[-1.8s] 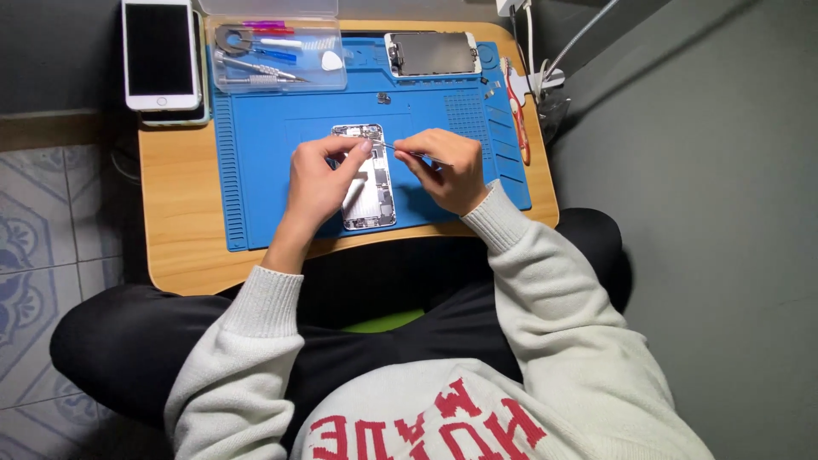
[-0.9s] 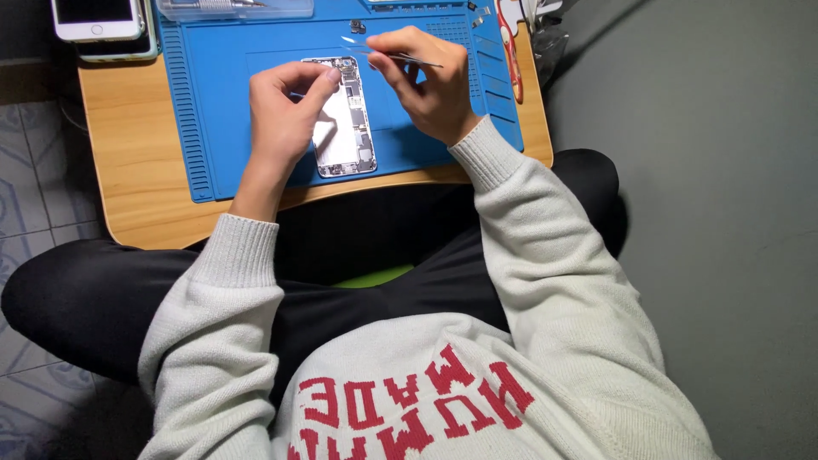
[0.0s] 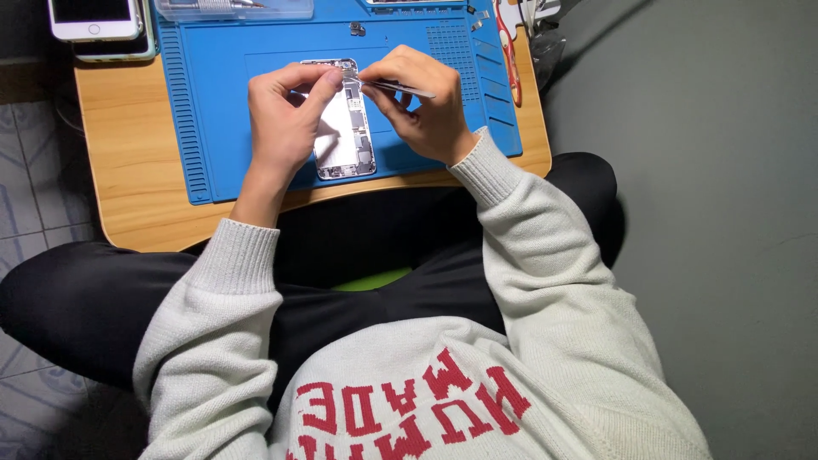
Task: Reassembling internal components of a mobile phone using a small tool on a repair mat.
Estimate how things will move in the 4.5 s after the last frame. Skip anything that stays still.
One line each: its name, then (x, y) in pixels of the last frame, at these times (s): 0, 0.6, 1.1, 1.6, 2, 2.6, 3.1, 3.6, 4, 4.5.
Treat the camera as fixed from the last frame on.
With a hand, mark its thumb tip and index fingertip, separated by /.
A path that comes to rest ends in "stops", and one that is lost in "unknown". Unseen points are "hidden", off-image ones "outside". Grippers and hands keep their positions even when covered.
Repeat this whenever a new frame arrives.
curved metal tweezers: (394, 87) (397, 83) (395, 89) (393, 84) (393, 83) (392, 83) (394, 40) (373, 51) stops
left hand: (339, 72)/(341, 72) (342, 76)/(346, 72) (337, 80)/(343, 76) (341, 82)/(344, 86) (342, 86)/(346, 88) (342, 85)/(343, 86) (333, 92)/(324, 69) (342, 95)/(328, 71) stops
right hand: (359, 85)/(361, 81) (364, 82)/(363, 81) (363, 87)/(360, 83) (363, 85)/(361, 87) (362, 86)/(361, 86) (360, 86)/(360, 86) (373, 43)/(366, 45) (354, 52)/(351, 63) stops

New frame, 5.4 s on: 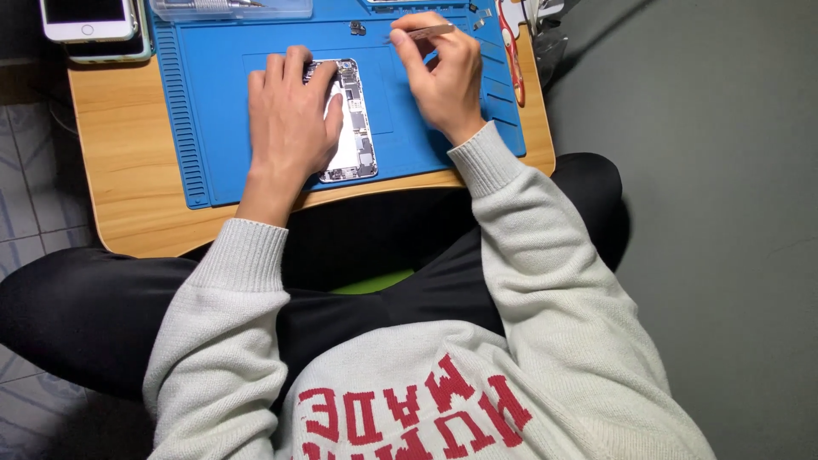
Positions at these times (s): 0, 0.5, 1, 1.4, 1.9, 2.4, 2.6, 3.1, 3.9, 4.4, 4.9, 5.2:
curved metal tweezers: (422, 33) (484, 12) (471, 32) (468, 35) (468, 45) (468, 55) stops
small blue screwdriver: hidden hidden hidden hidden outside outside outside (370, 37) (347, 28) (341, 31) (341, 31) (335, 35)
left hand: (338, 96)/(330, 71) (336, 96)/(330, 71) (339, 95)/(333, 69) (338, 95)/(333, 70) (342, 98)/(334, 69) (337, 107)/(326, 97) (344, 98)/(327, 82) (339, 97)/(327, 73) (323, 93)/(327, 70) stops
right hand: (398, 29)/(395, 30) (490, 14)/(482, 6) (469, 37)/(471, 15) (468, 45)/(469, 16) (377, 7)/(377, 1) outside outside (370, 31)/(375, 12) (340, 44)/(354, 6) (336, 47)/(349, 11) (334, 47)/(346, 10) (334, 50)/(337, 16)

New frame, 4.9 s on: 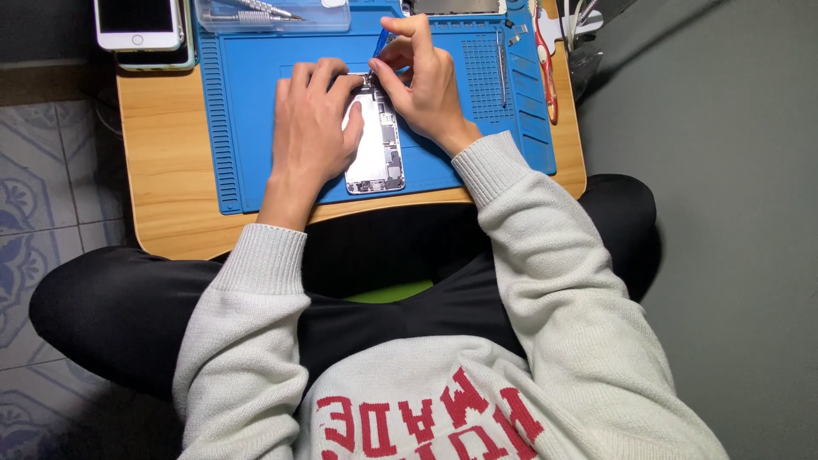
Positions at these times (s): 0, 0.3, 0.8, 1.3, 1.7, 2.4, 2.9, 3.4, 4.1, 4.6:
right hand: (371, 61)/(385, 26) (371, 64)/(376, 32) (367, 56)/(378, 41) (363, 50)/(369, 45) (370, 47)/(392, 60) (363, 51)/(378, 57) (365, 52)/(370, 47) (362, 51)/(373, 52) (360, 54)/(368, 50) (366, 50)/(377, 51)

